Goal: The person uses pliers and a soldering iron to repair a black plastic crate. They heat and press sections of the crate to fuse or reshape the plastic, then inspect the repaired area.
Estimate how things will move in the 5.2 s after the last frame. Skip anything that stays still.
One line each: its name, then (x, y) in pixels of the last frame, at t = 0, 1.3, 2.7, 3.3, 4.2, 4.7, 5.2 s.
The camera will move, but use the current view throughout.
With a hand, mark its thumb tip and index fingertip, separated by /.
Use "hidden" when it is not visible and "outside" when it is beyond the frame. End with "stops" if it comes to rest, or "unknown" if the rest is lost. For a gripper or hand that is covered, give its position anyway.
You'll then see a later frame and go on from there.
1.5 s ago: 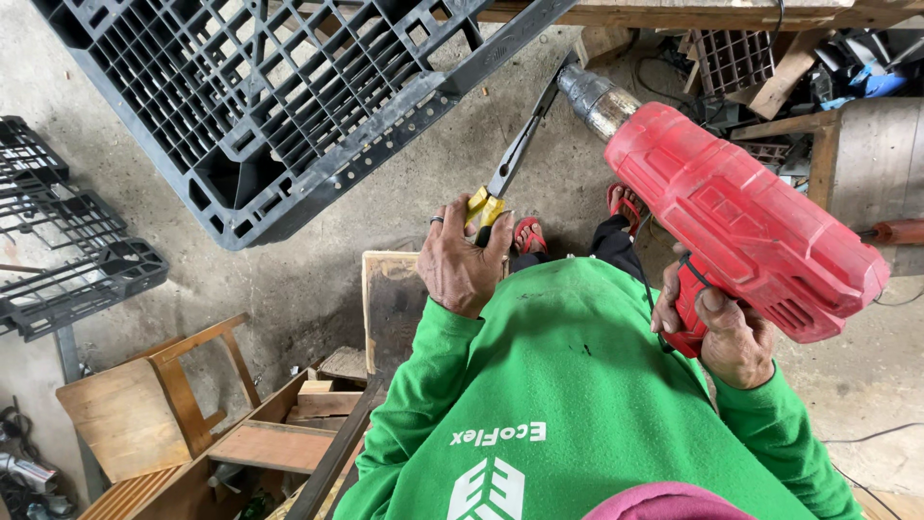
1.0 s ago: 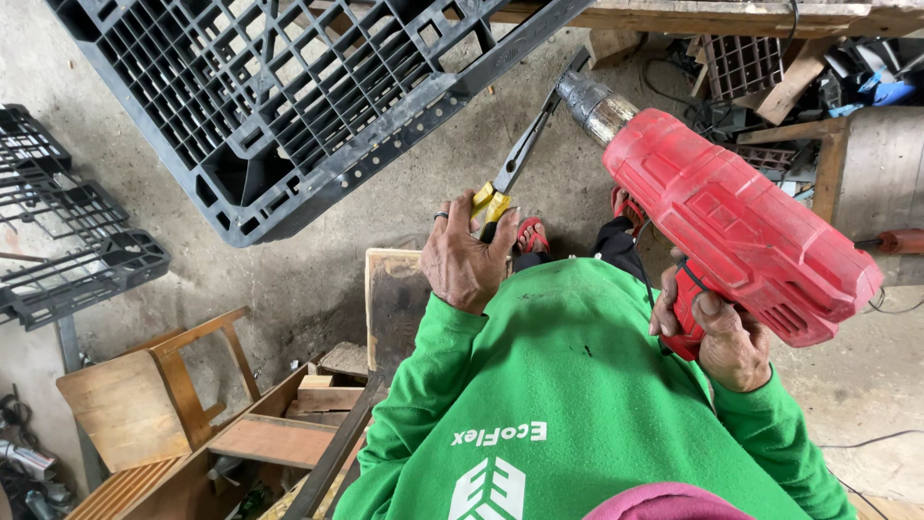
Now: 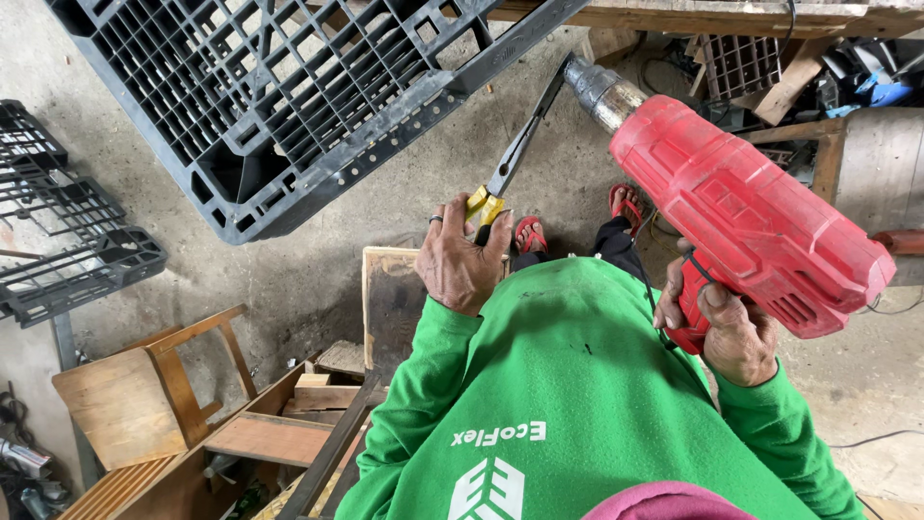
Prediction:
yellow-handled long-nose pliers: (501, 176) (497, 178) (460, 205) (451, 203) (448, 206) (466, 194) (729, 83)
red heat gun: (733, 204) (708, 213) (575, 141) (557, 127) (463, 172) (533, 105) (920, 248)
small black plastic strip: (559, 78) (556, 72) (419, 101) (397, 101) (393, 114) (430, 94) outside
left hand: (508, 217)/(466, 194) (508, 216)/(465, 195) (487, 223)/(459, 228) (477, 219)/(453, 223) (474, 219)/(453, 223) (488, 213)/(465, 212) (737, 116)/(707, 115)
right hand: (718, 298)/(689, 240) (701, 306)/(673, 249) (673, 197)/(642, 177) (659, 190)/(620, 162) (637, 192)/(605, 163) (664, 177)/(631, 152) outside/(883, 251)

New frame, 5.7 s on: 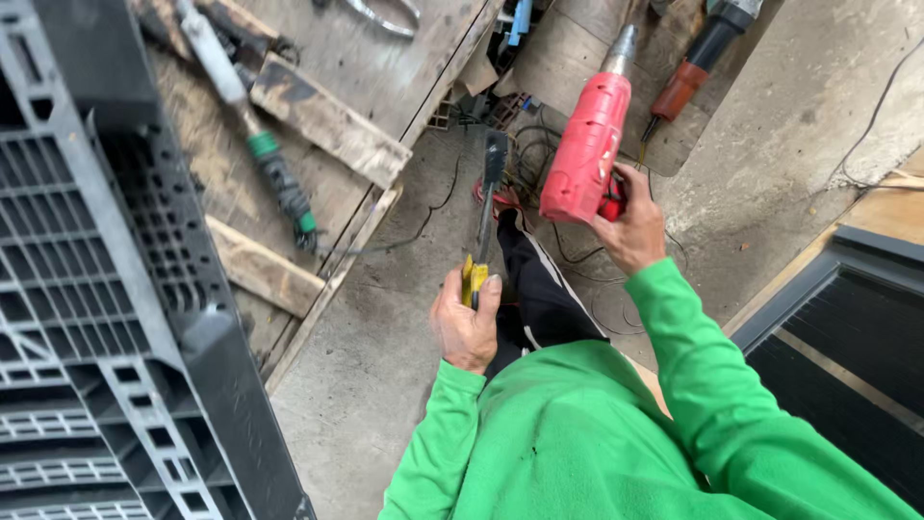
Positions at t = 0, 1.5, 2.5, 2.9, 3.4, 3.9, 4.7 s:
yellow-handled long-nose pliers: (479, 253) (342, 468) outside outside outside outside outside
red heat gun: (591, 144) outside stops
green-collared soldering iron: (250, 127) (304, 201) (349, 393) (312, 412) (321, 413) (323, 412) (319, 391)
small black plastic strip: (495, 153) (289, 429) outside outside outside outside outside
left hand: (495, 280)/(475, 267) (360, 481)/(364, 464) outside outside outside outside outside
right hand: (577, 207)/(608, 161) (234, 329)/(258, 287) outside outside outside outside outside

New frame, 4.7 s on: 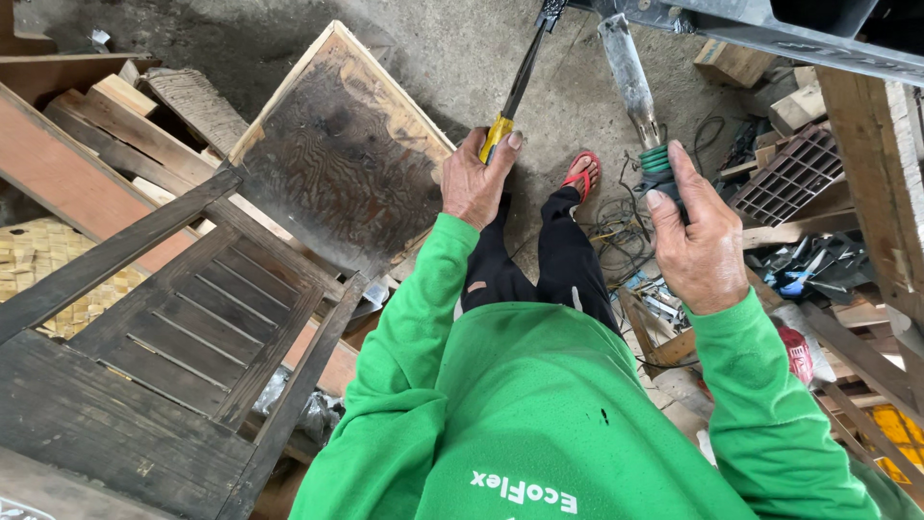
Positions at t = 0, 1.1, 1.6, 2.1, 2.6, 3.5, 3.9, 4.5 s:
green-collared soldering iron: (650, 137) (644, 108) (622, 110) (639, 114) (635, 121) (640, 121) (641, 117) (641, 110)
right hand: (652, 190)/(673, 138) (656, 170)/(670, 111) (636, 171)/(647, 103) (658, 189)/(665, 105) (647, 192)/(649, 110) (654, 191)/(651, 119) (661, 194)/(656, 124) (656, 183)/(655, 114)

